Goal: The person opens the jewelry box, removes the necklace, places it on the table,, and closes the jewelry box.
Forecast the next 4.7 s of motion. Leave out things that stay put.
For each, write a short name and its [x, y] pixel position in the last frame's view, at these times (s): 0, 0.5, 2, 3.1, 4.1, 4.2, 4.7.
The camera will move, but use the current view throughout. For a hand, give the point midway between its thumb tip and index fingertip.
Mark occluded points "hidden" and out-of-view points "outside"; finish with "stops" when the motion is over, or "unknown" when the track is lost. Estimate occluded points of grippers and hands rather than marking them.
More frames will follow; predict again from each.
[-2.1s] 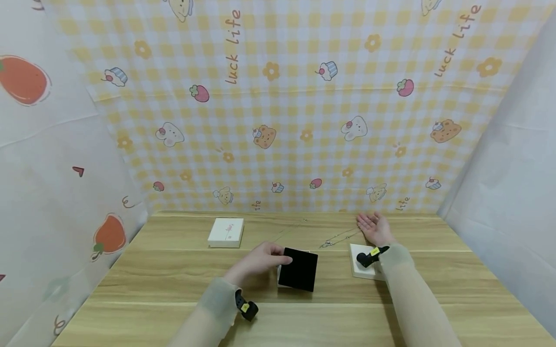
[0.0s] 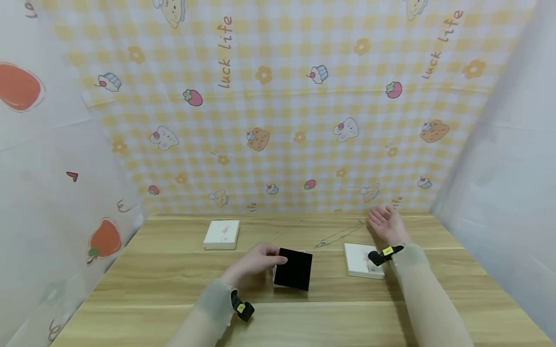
black foam insert: [293, 269] [291, 265] [289, 245] [293, 245] [291, 257] stops
white jewelry box base: [276, 278] [276, 278] [276, 278] [289, 277] stops
left hand: [275, 264] [273, 260] [274, 241] [274, 262] [274, 270] stops
right hand: [381, 209] [348, 205] [299, 238] [303, 235] [298, 245] stops

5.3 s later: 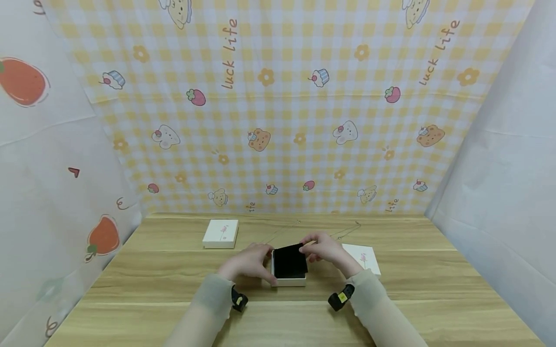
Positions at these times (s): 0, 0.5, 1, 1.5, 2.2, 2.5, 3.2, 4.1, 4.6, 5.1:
right hand: [297, 248] [296, 249] [297, 249] [294, 250] [296, 252] [295, 252] [293, 251] [294, 254] [294, 252] [292, 258]

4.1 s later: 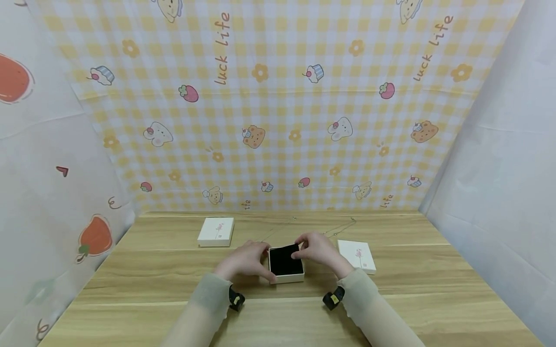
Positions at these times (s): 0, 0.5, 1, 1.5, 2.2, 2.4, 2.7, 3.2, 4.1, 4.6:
right hand: [290, 252] [290, 249] [288, 255] [288, 257] [288, 257] [288, 257] [289, 258] [289, 259] [285, 263] [283, 265]

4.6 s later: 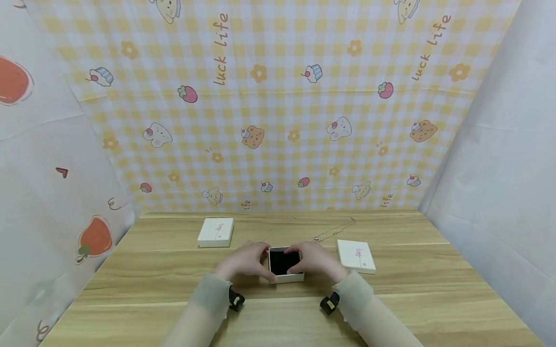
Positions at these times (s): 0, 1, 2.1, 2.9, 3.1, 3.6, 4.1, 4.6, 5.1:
white jewelry box lid: [356, 255] [356, 255] [356, 255] [356, 255] [354, 257] [354, 257] [351, 256] [341, 252] [322, 251]
right hand: [283, 265] [273, 264] [292, 250] [344, 255] [346, 257] [345, 257] [342, 255] [333, 252] [314, 251]

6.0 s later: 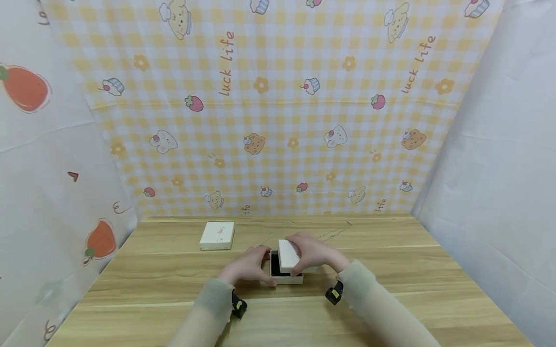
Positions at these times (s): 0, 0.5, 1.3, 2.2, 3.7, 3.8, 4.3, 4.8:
white jewelry box base: [286, 278] [285, 279] [286, 280] [286, 280] [290, 281] [292, 281] [314, 279] [329, 277]
white jewelry box lid: [293, 255] [286, 258] [284, 261] [283, 263] [289, 265] [291, 266] [312, 264] [326, 261]
right hand: [284, 257] [278, 259] [276, 261] [276, 264] [280, 268] [282, 268] [303, 266] [318, 263]

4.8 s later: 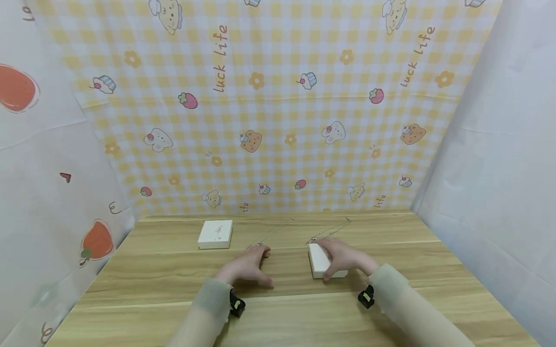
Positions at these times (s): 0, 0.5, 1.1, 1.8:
white jewelry box base: [328, 275] [347, 271] [364, 260] [368, 247]
white jewelry box lid: [325, 259] [343, 255] [360, 247] [365, 235]
right hand: [317, 261] [337, 258] [355, 249] [360, 238]

